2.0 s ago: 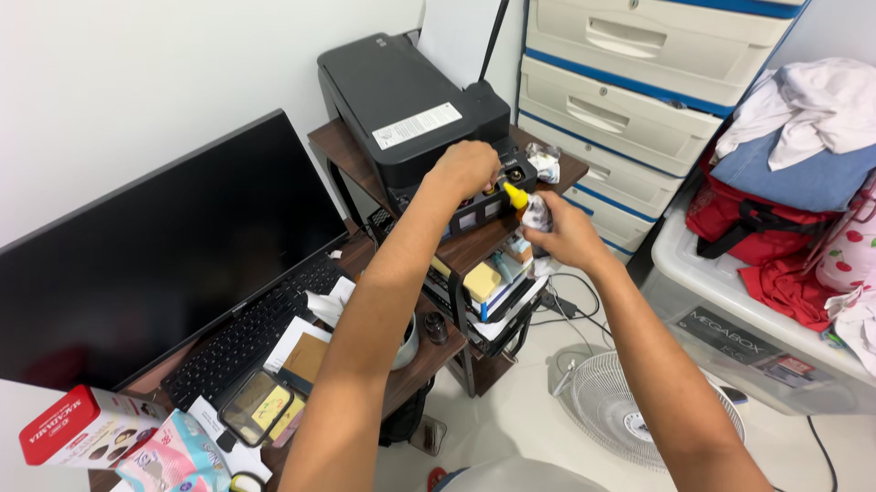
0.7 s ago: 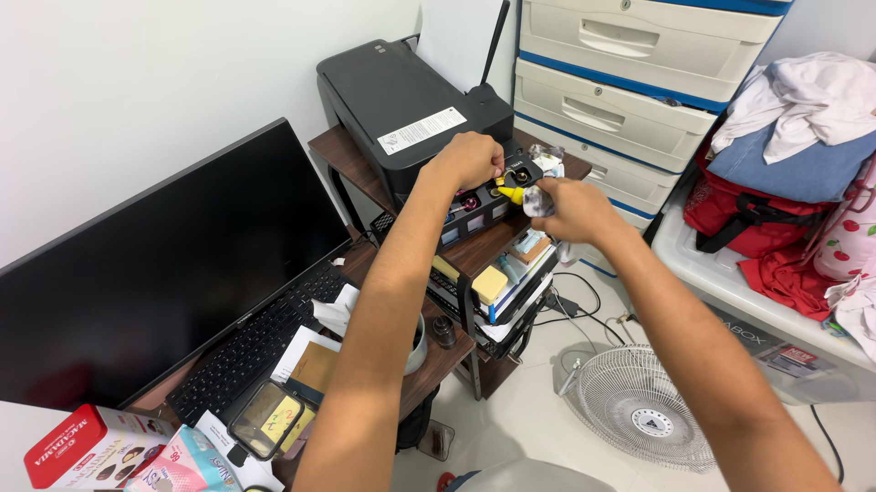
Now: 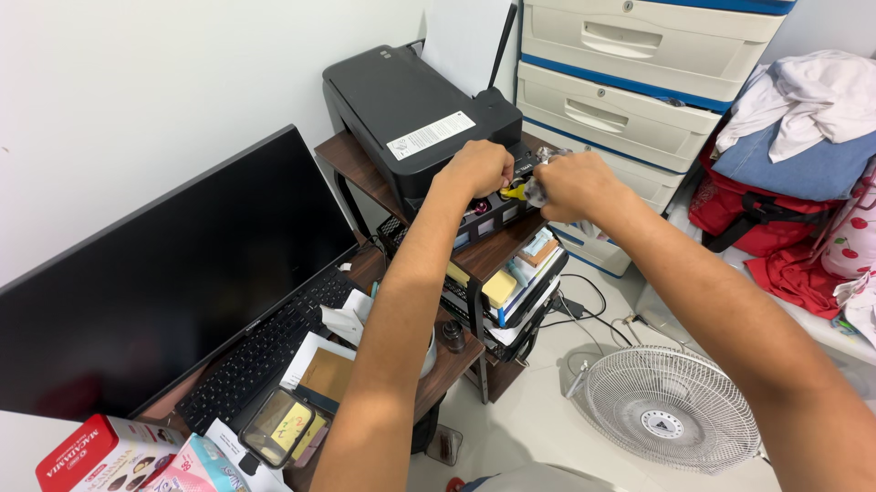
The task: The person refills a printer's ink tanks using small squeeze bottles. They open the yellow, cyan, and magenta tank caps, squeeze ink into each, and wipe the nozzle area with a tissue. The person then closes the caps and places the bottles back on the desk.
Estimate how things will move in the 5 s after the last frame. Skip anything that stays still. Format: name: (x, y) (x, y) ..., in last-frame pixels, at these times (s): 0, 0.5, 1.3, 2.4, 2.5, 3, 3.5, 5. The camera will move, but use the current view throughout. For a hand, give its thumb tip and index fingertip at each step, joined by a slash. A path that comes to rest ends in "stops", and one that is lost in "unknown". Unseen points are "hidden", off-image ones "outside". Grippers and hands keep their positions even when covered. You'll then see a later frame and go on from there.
yellow ink squeeze bottle: (527, 193) (524, 190) (570, 157) (562, 166) (562, 167) (531, 199) (527, 196) (559, 153)
ink-stained white tissue: (538, 195) (530, 193) (599, 177) (585, 195) (585, 196) (542, 204) (535, 199) (588, 180)
right hand: (556, 205)/(550, 187) (555, 201)/(551, 186) (545, 198)/(542, 180) (530, 198)/(527, 179) (530, 198)/(527, 178) (545, 220)/(540, 184) (544, 211)/(535, 186) (530, 194)/(521, 176)

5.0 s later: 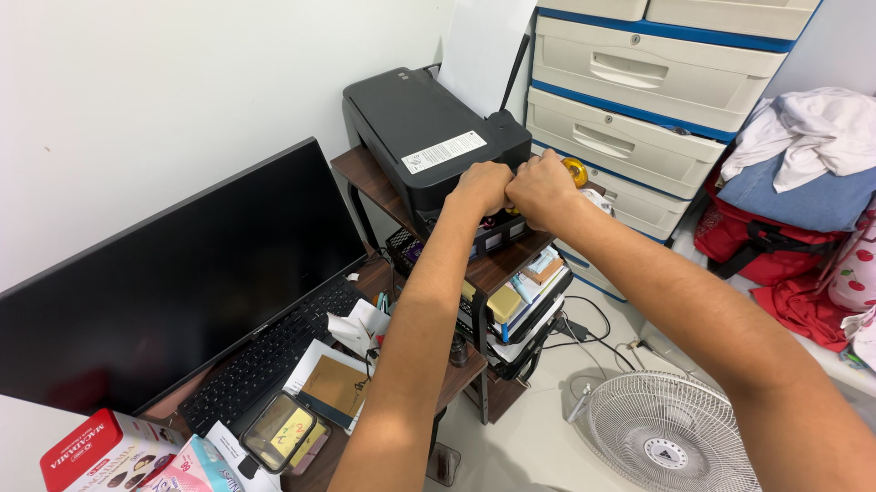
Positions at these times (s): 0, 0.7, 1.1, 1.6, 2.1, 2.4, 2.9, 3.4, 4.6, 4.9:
yellow ink squeeze bottle: (569, 174) (544, 216) (541, 232) (530, 227) (553, 241) (566, 259) (567, 257) (580, 242) (603, 242) (597, 243)
ink-stained white tissue: (597, 201) (555, 219) (547, 250) (533, 250) (548, 260) (558, 277) (565, 284) (568, 274) (579, 273) (572, 275)
left hand: (509, 204)/(505, 196) (512, 200)/(510, 198) (513, 206)/(513, 201) (513, 202)/(514, 194) (561, 219)/(552, 209) (572, 248)/(575, 230) (550, 252)/(547, 231) (516, 289)/(512, 286) (504, 283)/(525, 282) (531, 295)/(525, 281)
right hand: (539, 212)/(532, 194) (563, 239)/(552, 207) (532, 256)/(539, 219) (515, 241)/(528, 220) (532, 256)/(553, 219) (542, 278)/(560, 234) (552, 279)/(562, 246) (570, 253)/(582, 232) (593, 246)/(604, 234) (588, 249)/(598, 236)

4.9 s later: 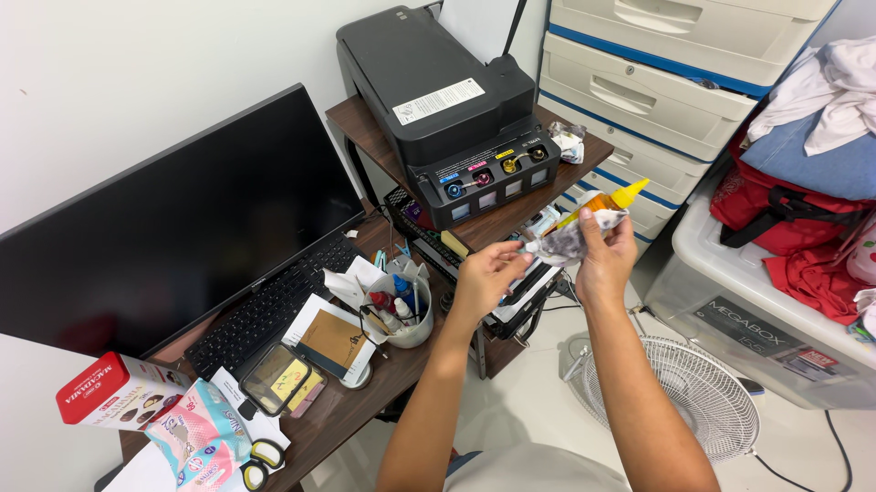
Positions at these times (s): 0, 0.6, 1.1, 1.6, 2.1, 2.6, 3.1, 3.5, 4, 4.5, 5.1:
yellow ink squeeze bottle: (598, 208) (548, 185) (541, 175) (578, 119) (575, 118) (579, 124) (588, 139) (529, 164) (538, 175) (529, 170) (590, 156)
ink-stained white tissue: (569, 241) (554, 199) (550, 180) (609, 141) (606, 139) (609, 145) (613, 162) (537, 169) (548, 181) (535, 176) (603, 183)
left hand: (525, 260)/(520, 246) (511, 156)/(514, 151) (516, 146)/(511, 149) (509, 144)/(510, 146) (506, 145)/(510, 144) (508, 149)/(510, 147) (505, 151)/(509, 148) (509, 151)/(507, 148) (510, 154)/(507, 149) stops
right hand: (588, 214)/(601, 200) (538, 211)/(562, 170) (564, 197)/(553, 156) (535, 150)/(538, 148) (539, 155)/(541, 151) (535, 155)/(538, 151) (553, 175)/(534, 148) (556, 185)/(537, 147) (552, 202)/(549, 159) (551, 191)/(549, 166) (542, 182)/(541, 166)

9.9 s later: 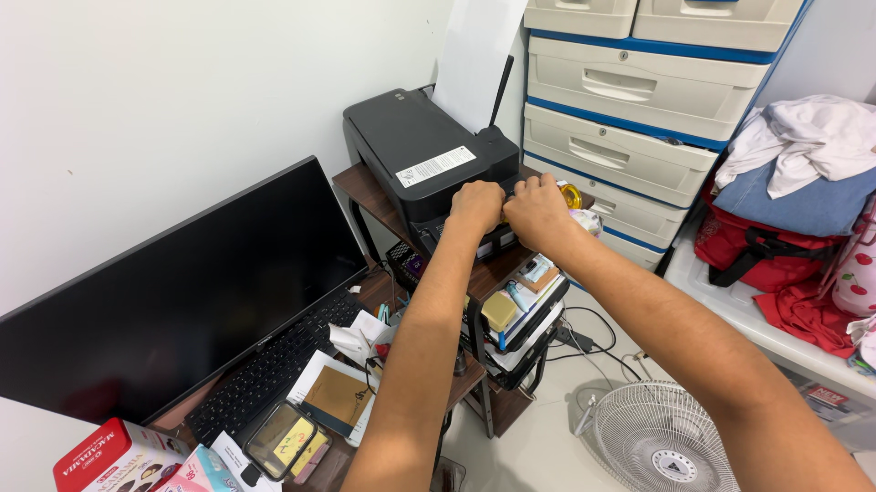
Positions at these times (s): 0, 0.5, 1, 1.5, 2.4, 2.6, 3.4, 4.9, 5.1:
yellow ink squeeze bottle: (568, 197) (567, 195) (563, 191) (560, 188) (526, 220) (533, 229) (545, 226) (538, 240) (539, 241)
ink-stained white tissue: (586, 220) (586, 220) (585, 217) (583, 212) (536, 224) (553, 249) (556, 253) (547, 269) (548, 269)
right hand: (528, 222)/(524, 212) (529, 223)/(524, 211) (526, 221)/(521, 209) (522, 215)/(520, 206) (544, 240)/(531, 202) (542, 257)/(535, 215) (545, 234)/(540, 217) (539, 249)/(533, 234) (540, 249)/(535, 232)

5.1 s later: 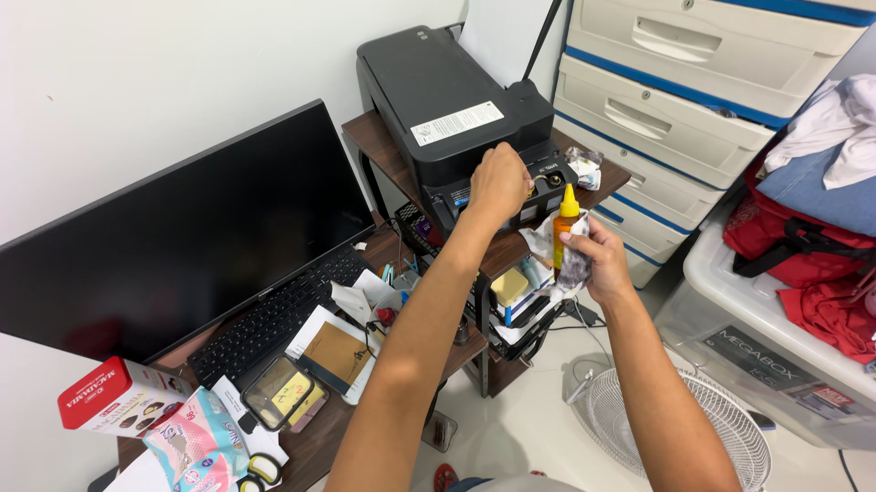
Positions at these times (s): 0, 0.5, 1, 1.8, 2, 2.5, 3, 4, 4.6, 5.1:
yellow ink squeeze bottle: (565, 228) (556, 223) (555, 221) (560, 233) (571, 238) (564, 205) (560, 184) stops
ink-stained white tissue: (571, 260) (562, 253) (561, 249) (566, 258) (580, 262) (554, 230) (557, 215) stops
left hand: (531, 182)/(523, 182) (519, 187)/(524, 175) (530, 192)/(530, 188) (544, 176)/(544, 171) (542, 219)/(529, 200) (528, 215)/(520, 202) (533, 218)/(529, 189) (527, 203)/(527, 195) (529, 196)/(524, 186) (534, 186)/(530, 185)
right hand: (566, 237)/(561, 217) (556, 234)/(553, 214) (554, 230)/(551, 211) (567, 236)/(557, 222) (592, 232)/(566, 214) (568, 210)/(563, 195) (558, 190)/(561, 175) (555, 192)/(555, 180) (561, 188)/(562, 174) (559, 188)/(561, 174)

